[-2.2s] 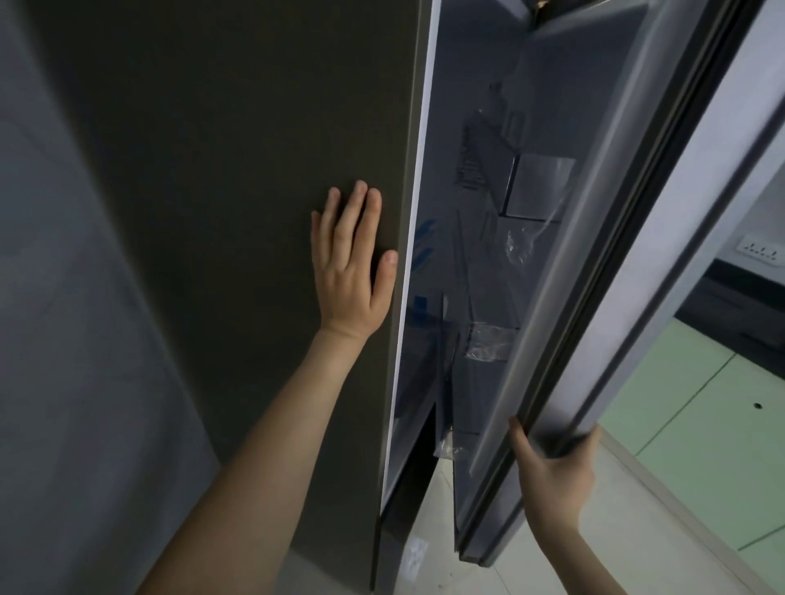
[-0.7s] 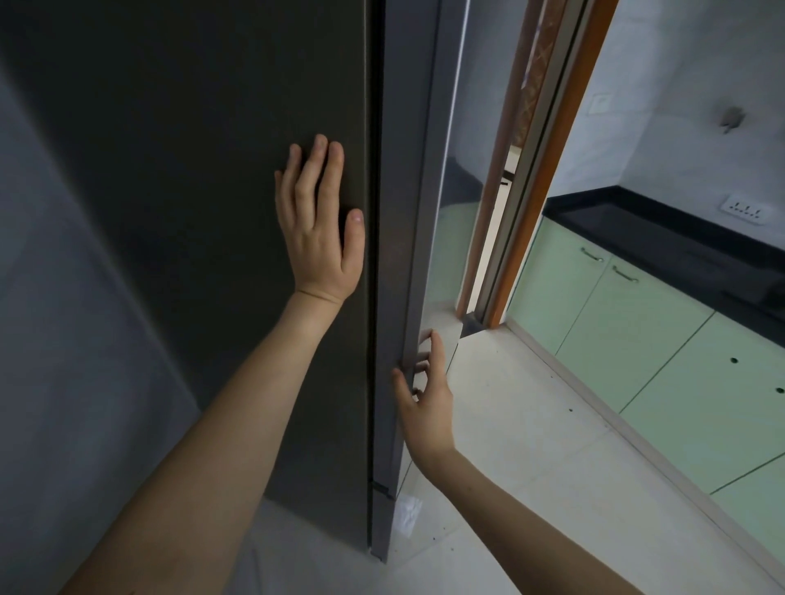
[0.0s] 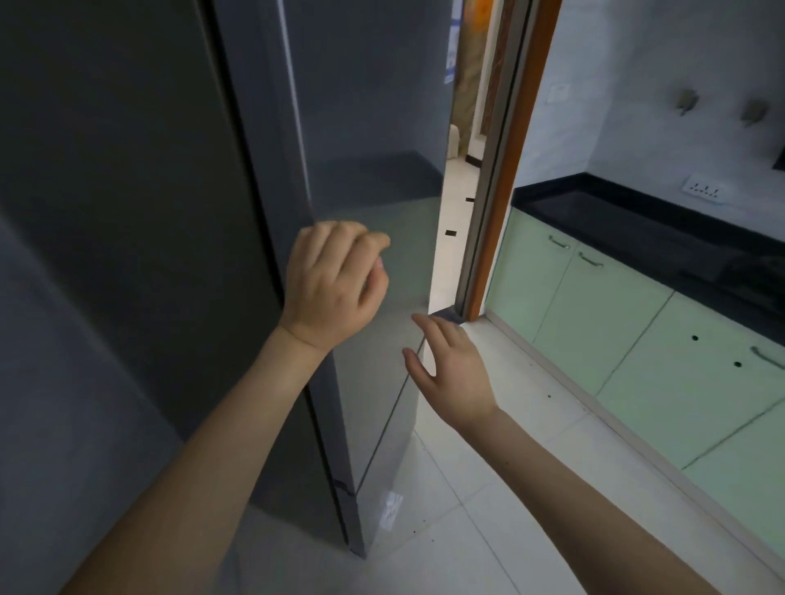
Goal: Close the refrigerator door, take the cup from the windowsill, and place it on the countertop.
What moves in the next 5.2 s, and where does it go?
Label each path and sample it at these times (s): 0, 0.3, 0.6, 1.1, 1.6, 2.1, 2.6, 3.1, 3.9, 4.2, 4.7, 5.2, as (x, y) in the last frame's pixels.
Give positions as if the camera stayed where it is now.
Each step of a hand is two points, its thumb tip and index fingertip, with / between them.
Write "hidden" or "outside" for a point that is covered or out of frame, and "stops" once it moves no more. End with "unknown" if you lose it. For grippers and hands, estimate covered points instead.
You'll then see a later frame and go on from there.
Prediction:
left hand: (368, 251)/(376, 237) (512, 302)/(515, 281) (678, 390)/(674, 361) outside outside unknown
right hand: (407, 348)/(415, 319) (551, 358)/(562, 330) (767, 461)/outside outside outside unknown

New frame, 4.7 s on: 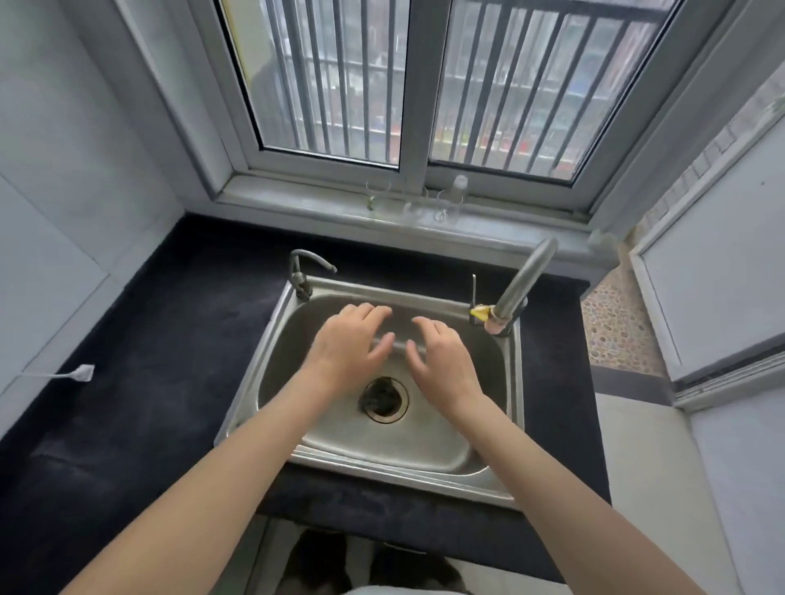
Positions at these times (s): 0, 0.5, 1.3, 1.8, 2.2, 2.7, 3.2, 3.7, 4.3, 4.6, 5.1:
small glass cup with white handle: (415, 204) (415, 204) (415, 198) (419, 189) (396, 160) (326, 314) outside outside hidden hidden hidden
small glass cup with clear handle: (448, 207) (448, 207) (448, 203) (451, 194) (451, 166) (400, 293) (336, 512) outside hidden hidden hidden
left hand: (389, 333)/(386, 308) (377, 187)/(373, 166) (421, 206)/(408, 190) (428, 196)/(410, 181) (411, 171)/(389, 146) (356, 330)/(315, 291) outside/(234, 590) outside unknown
right hand: (411, 343)/(416, 319) (406, 210)/(421, 192) (433, 204)/(461, 197) (435, 195)/(458, 192) (430, 175)/(454, 160) (377, 316)/(393, 274) (328, 548)/(317, 499) outside unknown

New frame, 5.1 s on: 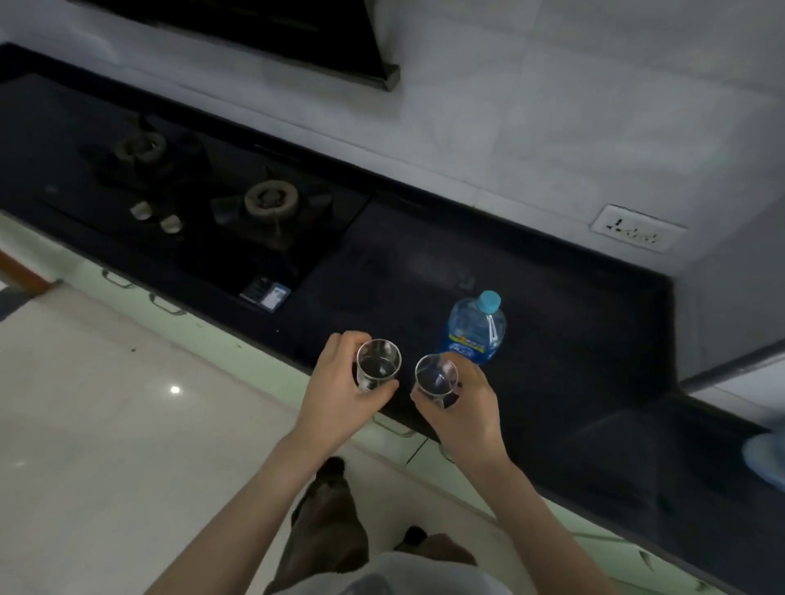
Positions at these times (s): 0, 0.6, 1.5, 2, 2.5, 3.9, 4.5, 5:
small glass cup with white handle: (378, 363) (357, 304) (366, 310) (362, 305) hidden hidden hidden hidden
small glass cup with clear handle: (437, 378) (396, 320) (392, 326) (390, 319) hidden hidden hidden hidden
left hand: (395, 386)/(375, 346) (366, 328)/(352, 300) (373, 333)/(362, 307) (371, 306)/(369, 279) (417, 308)/(421, 292) outside outside unknown
right hand: (416, 393)/(431, 365) (379, 328)/(405, 311) (379, 331)/(403, 318) (386, 316)/(412, 298) (435, 335)/(452, 318) outside outside unknown

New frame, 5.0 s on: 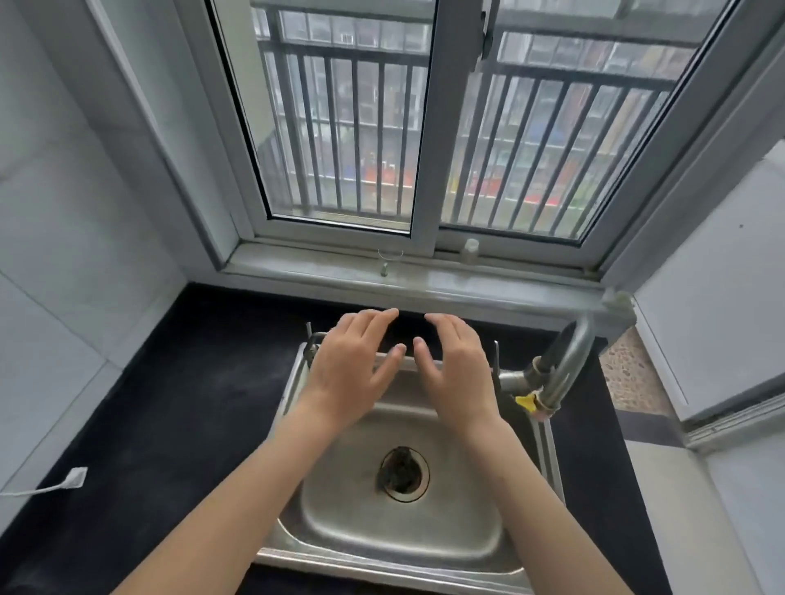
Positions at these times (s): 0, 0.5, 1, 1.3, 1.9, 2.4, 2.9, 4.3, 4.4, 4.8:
small glass cup with green handle: (389, 260) (389, 260) (389, 260) (388, 259) (396, 239) (391, 275) (370, 369) hidden hidden hidden
left hand: (400, 343)/(391, 311) (358, 238)/(353, 221) (364, 241)/(362, 239) (364, 252)/(363, 249) (367, 237)/(369, 234) (349, 267)/(370, 275) (317, 359)/(348, 370) unknown
right hand: (418, 340)/(427, 316) (394, 248)/(410, 233) (373, 254)/(404, 245) (377, 256)/(403, 247) (380, 242)/(407, 227) (370, 281)/(401, 257) (347, 386)/(372, 351) unknown

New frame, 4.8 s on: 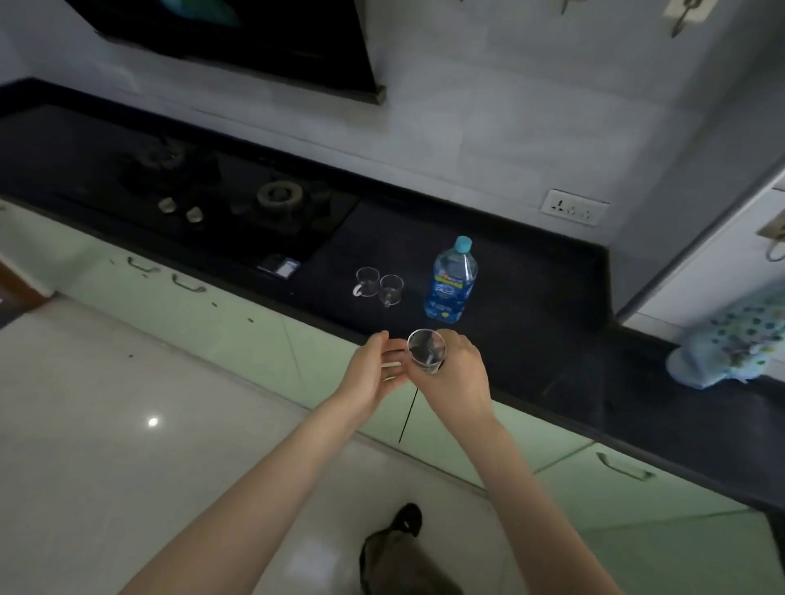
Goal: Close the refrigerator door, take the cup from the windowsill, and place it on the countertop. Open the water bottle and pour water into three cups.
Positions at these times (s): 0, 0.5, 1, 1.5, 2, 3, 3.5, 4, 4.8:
small glass cup with green handle: (426, 350) (402, 274) (380, 245) (339, 248) (336, 270) stops
left hand: (385, 336)/(408, 349) (379, 262)/(394, 270) (360, 230)/(376, 240) (327, 234)/(340, 244) (327, 247)/(337, 258) (328, 250)/(337, 260) (362, 209)/(371, 215) (455, 209)/(462, 213) (467, 246)/(465, 238)
right hand: (409, 358)/(423, 344) (390, 277)/(401, 270) (371, 248)/(378, 241) (330, 245)/(340, 241) (326, 265)/(342, 263) (328, 264)/(354, 257) (369, 217)/(388, 210) (452, 228)/(482, 201) (441, 276)/(460, 254)

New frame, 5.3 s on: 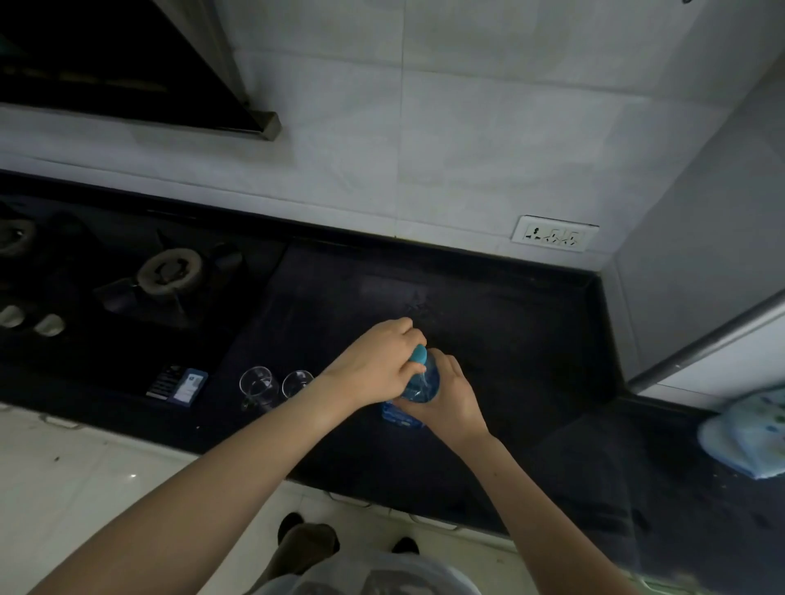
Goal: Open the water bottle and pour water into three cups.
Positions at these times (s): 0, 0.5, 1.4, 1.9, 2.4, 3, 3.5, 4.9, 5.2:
plastic water bottle with blue label: (415, 385) (419, 383) (413, 381) (412, 379) (411, 378) (433, 351) stops
light blue bottle cap: (418, 355) (419, 347) (418, 350) (418, 347) (416, 344) (383, 312) (372, 344) (363, 344) (363, 344)
left hand: (426, 361)/(423, 345) (438, 347)/(407, 337) (417, 358)/(436, 334) (425, 359)/(428, 338) (423, 355)/(426, 334) (383, 323)/(392, 302) (372, 350)/(378, 336) (342, 407)/(343, 371) (348, 402)/(352, 372)
right hand: (392, 400)/(419, 351) (395, 394)/(417, 352) (396, 395)/(420, 346) (396, 394)/(419, 347) (396, 393)/(420, 347) (414, 361)/(453, 321) stops

